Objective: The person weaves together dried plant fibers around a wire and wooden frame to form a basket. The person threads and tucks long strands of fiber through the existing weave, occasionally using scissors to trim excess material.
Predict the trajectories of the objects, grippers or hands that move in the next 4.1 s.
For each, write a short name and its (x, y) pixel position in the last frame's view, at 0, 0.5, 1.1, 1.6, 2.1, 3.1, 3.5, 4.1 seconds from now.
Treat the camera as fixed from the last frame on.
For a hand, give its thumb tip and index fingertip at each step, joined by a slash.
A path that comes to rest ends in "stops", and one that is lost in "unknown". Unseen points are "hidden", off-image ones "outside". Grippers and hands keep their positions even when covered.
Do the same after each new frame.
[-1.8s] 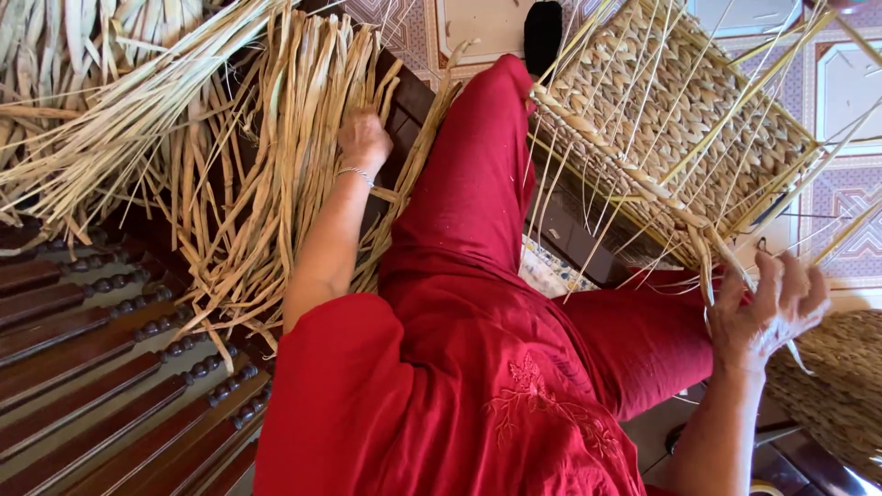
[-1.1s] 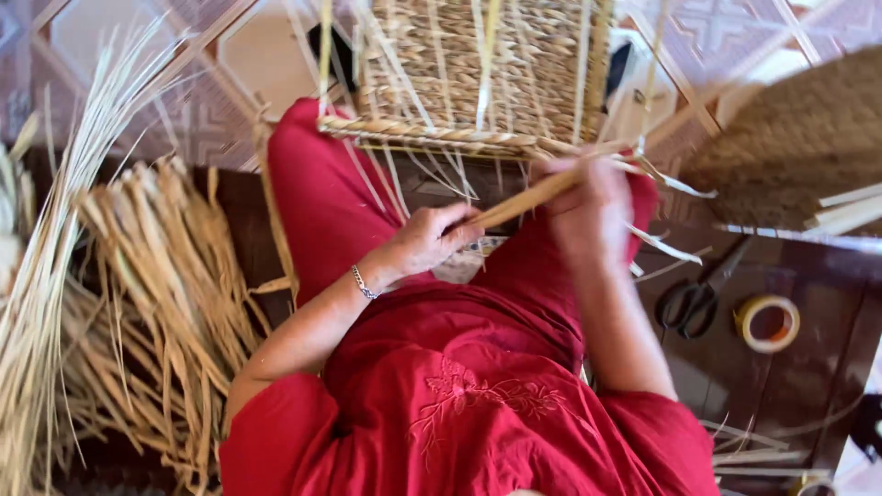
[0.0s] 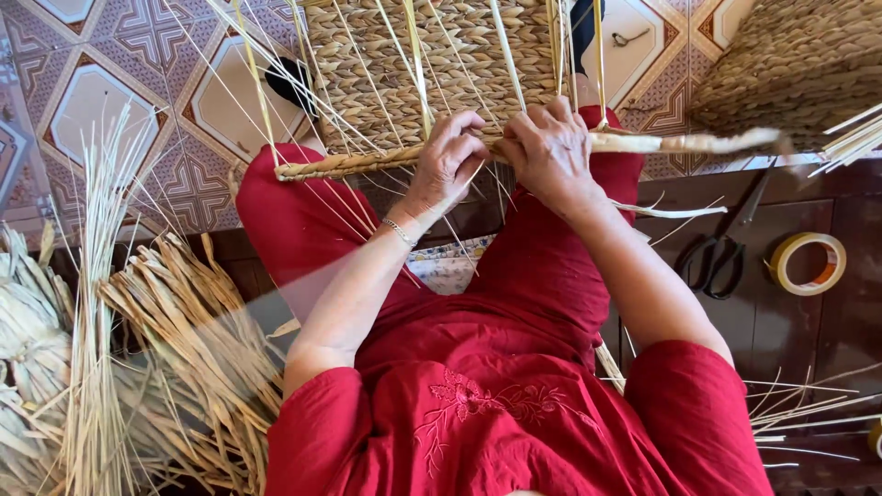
thick tan dried fiber strand: (627, 142) (626, 166) (649, 176) (653, 138) (671, 127) (573, 214) (597, 257) (683, 212)
left hand: (488, 155)/(479, 150) (483, 116)/(472, 92) (499, 117)/(494, 121) (496, 140)/(499, 123) (497, 147)/(508, 110) (503, 130)/(498, 131) (501, 112)/(486, 61) (492, 61)/(483, 79)
right hand: (500, 143)/(513, 134) (515, 153)/(517, 137) (531, 144)/(542, 139) (529, 137)/(520, 105) (556, 142)/(569, 144) (527, 147)/(552, 148) (547, 178)/(559, 162) (574, 175)/(578, 157)

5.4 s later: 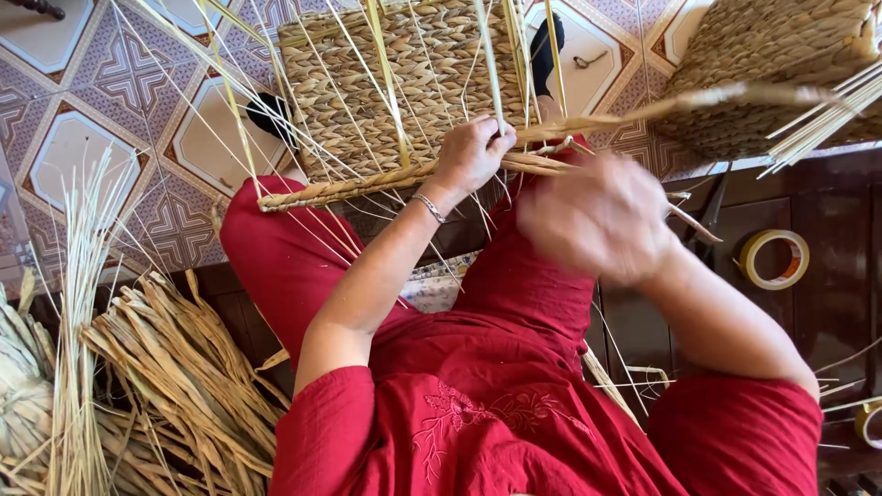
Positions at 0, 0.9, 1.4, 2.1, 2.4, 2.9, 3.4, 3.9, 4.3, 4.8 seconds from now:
thick tan dried fiber strand: (648, 113) (638, 165) (608, 165) (520, 294) stops
long thin pale strip: (489, 62) (489, 62) (362, 109) hidden hidden hidden hidden hidden hidden hidden
partly woven wire-frame basket: (407, 99) (400, 97) (390, 96) (104, 280) stops
left hand: (513, 136)/(510, 133) (503, 129)/(503, 135) (504, 130)/(505, 133) (91, 200)/outside (81, 228)/(101, 209) (328, 217)/(284, 202) (446, 166)/(424, 155) (380, 103)/(356, 72) (385, 105)/(368, 74) (366, 131)/(348, 107)
right hand: (549, 139)/(546, 125) (527, 151)/(545, 135) unknown

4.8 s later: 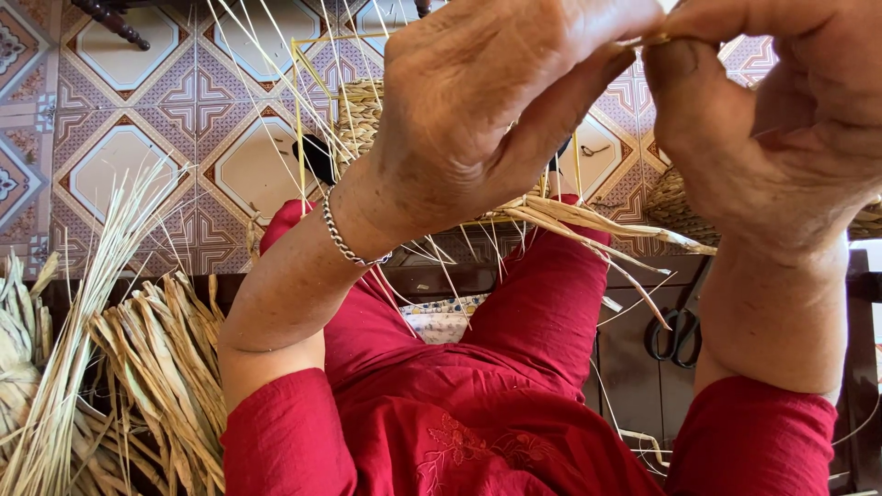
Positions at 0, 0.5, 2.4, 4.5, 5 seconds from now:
long thin pale strip: (648, 40) (686, 36) (648, 59) (703, 226) (723, 161)
partly woven wire-frame basket: (367, 124) (367, 124) (367, 124) (464, 136) (474, 133)
left hand: (572, 73)/(635, 20) (582, 91)/(658, 39) outside (545, 164)/(546, 167) (539, 159)/(537, 158)

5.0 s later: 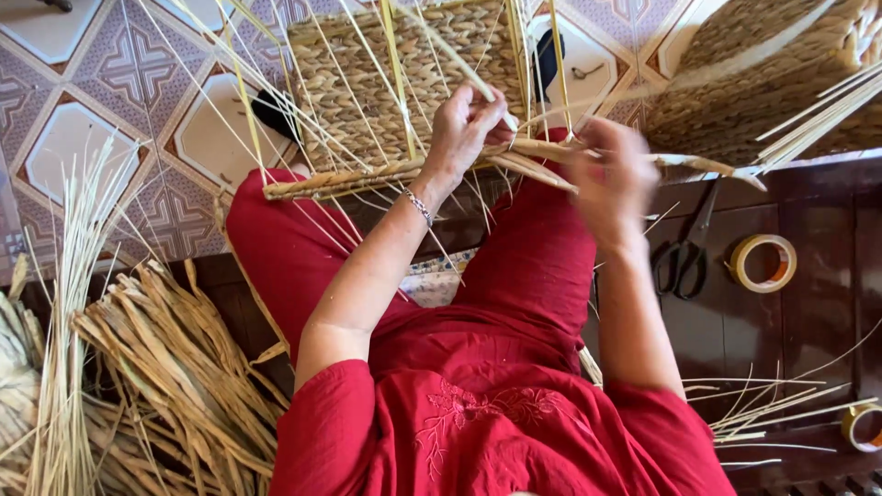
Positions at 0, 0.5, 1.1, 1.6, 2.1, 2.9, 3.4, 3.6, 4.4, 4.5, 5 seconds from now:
black scissors: (688, 251) (688, 251) (688, 251) (688, 251) (688, 251) (681, 257) (595, 271) (531, 250) (524, 259) (536, 260) (627, 226)
long thin pale strip: (717, 69) (716, 183) (742, 88) (593, 29) (461, 77) (395, 104) (385, 122) (366, 127) (316, 103) (352, 103) (710, 197)
left hand: (499, 101)/(499, 100) (475, 79)/(475, 82) (505, 130)/(503, 128) (507, 133)/(502, 126) (500, 124)/(505, 125) (458, 125)/(467, 124) (456, 137)/(466, 137) (455, 139)/(466, 140) (449, 132)/(460, 136) (463, 146)/(472, 149) (536, 265)/(534, 253)
right hand: (583, 153)/(598, 132) (543, 146)/(540, 146) (547, 105)/(549, 101) (551, 87)/(551, 91) (646, 176)/(647, 167) (672, 276)/(694, 267) (618, 268)/(574, 267) (566, 243)/(513, 244) (532, 264)/(510, 254) (530, 275)/(522, 251) (587, 240)/(609, 226)

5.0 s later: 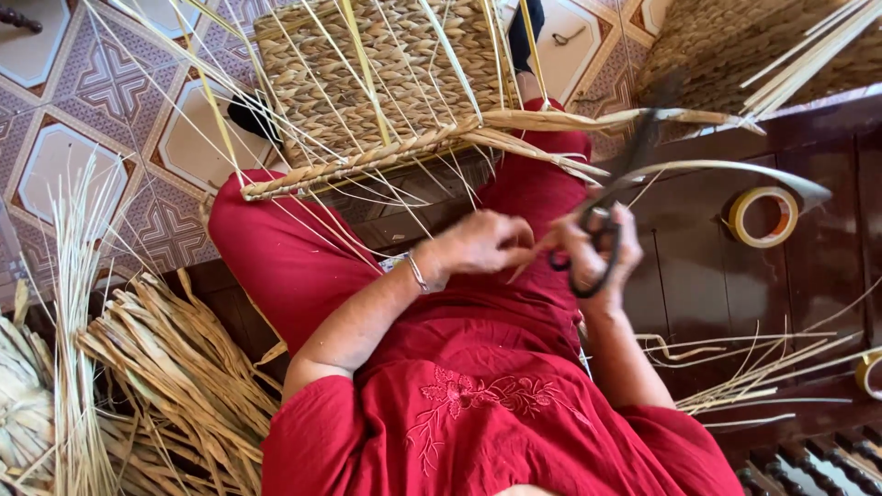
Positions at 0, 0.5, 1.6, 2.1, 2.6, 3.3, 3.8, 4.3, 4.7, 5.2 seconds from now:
black scissors: (609, 204) (721, 289) (712, 219) stops
thick tan dried fiber strand: (620, 117) (620, 117) (636, 108) (608, 187) (633, 171) (603, 197) (571, 151) (574, 144) (620, 122) (629, 69)
long thin pale strip: (703, 165) (760, 251) (819, 136) stops
partly woven wire-frame basket: (383, 83) (435, 60) (394, 64) (390, 70) (385, 67) (382, 68) (391, 63) stops
left hand: (528, 250)/(525, 237) (502, 108)/(490, 83) (488, 110)/(487, 97) (497, 112)/(485, 79) (508, 113)/(512, 111) (529, 126)/(507, 114) (508, 112)/(500, 110) (506, 97)/(496, 58) (509, 117)/(521, 100) (531, 145)/(513, 138)
right hand: (578, 220)/(600, 204) (698, 281)/(722, 274) (538, 133)/(534, 115) (541, 147)/(560, 141) (540, 165)/(548, 157) (543, 106)/(552, 109) (528, 117)/(548, 99) (546, 157)/(564, 130) (573, 125)/(585, 119) (564, 98)/(580, 93)

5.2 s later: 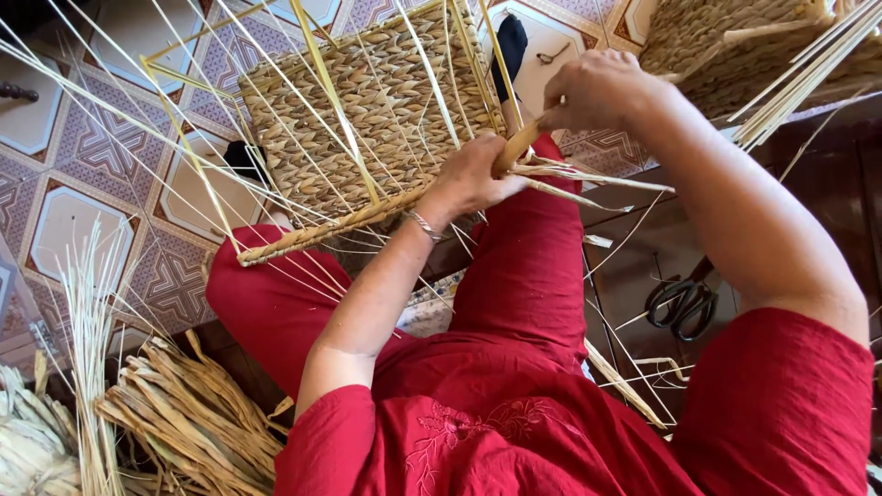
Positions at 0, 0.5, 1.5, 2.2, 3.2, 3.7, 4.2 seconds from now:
thick tan dried fiber strand: (606, 90) (585, 62) (627, 91) (651, 167) (660, 119) (664, 142) (649, 119)
left hand: (516, 175)/(498, 170) (501, 136)/(499, 128) (501, 124)/(499, 123) (498, 129)/(492, 110) (522, 149)/(520, 140) (520, 141)/(510, 134) (506, 129)/(493, 118)
right hand: (542, 128)/(559, 120) (569, 125)/(582, 114) (523, 143)/(527, 145) (530, 155)/(552, 162) (559, 104)/(559, 106) (541, 124)/(552, 123) (541, 104)/(545, 102)

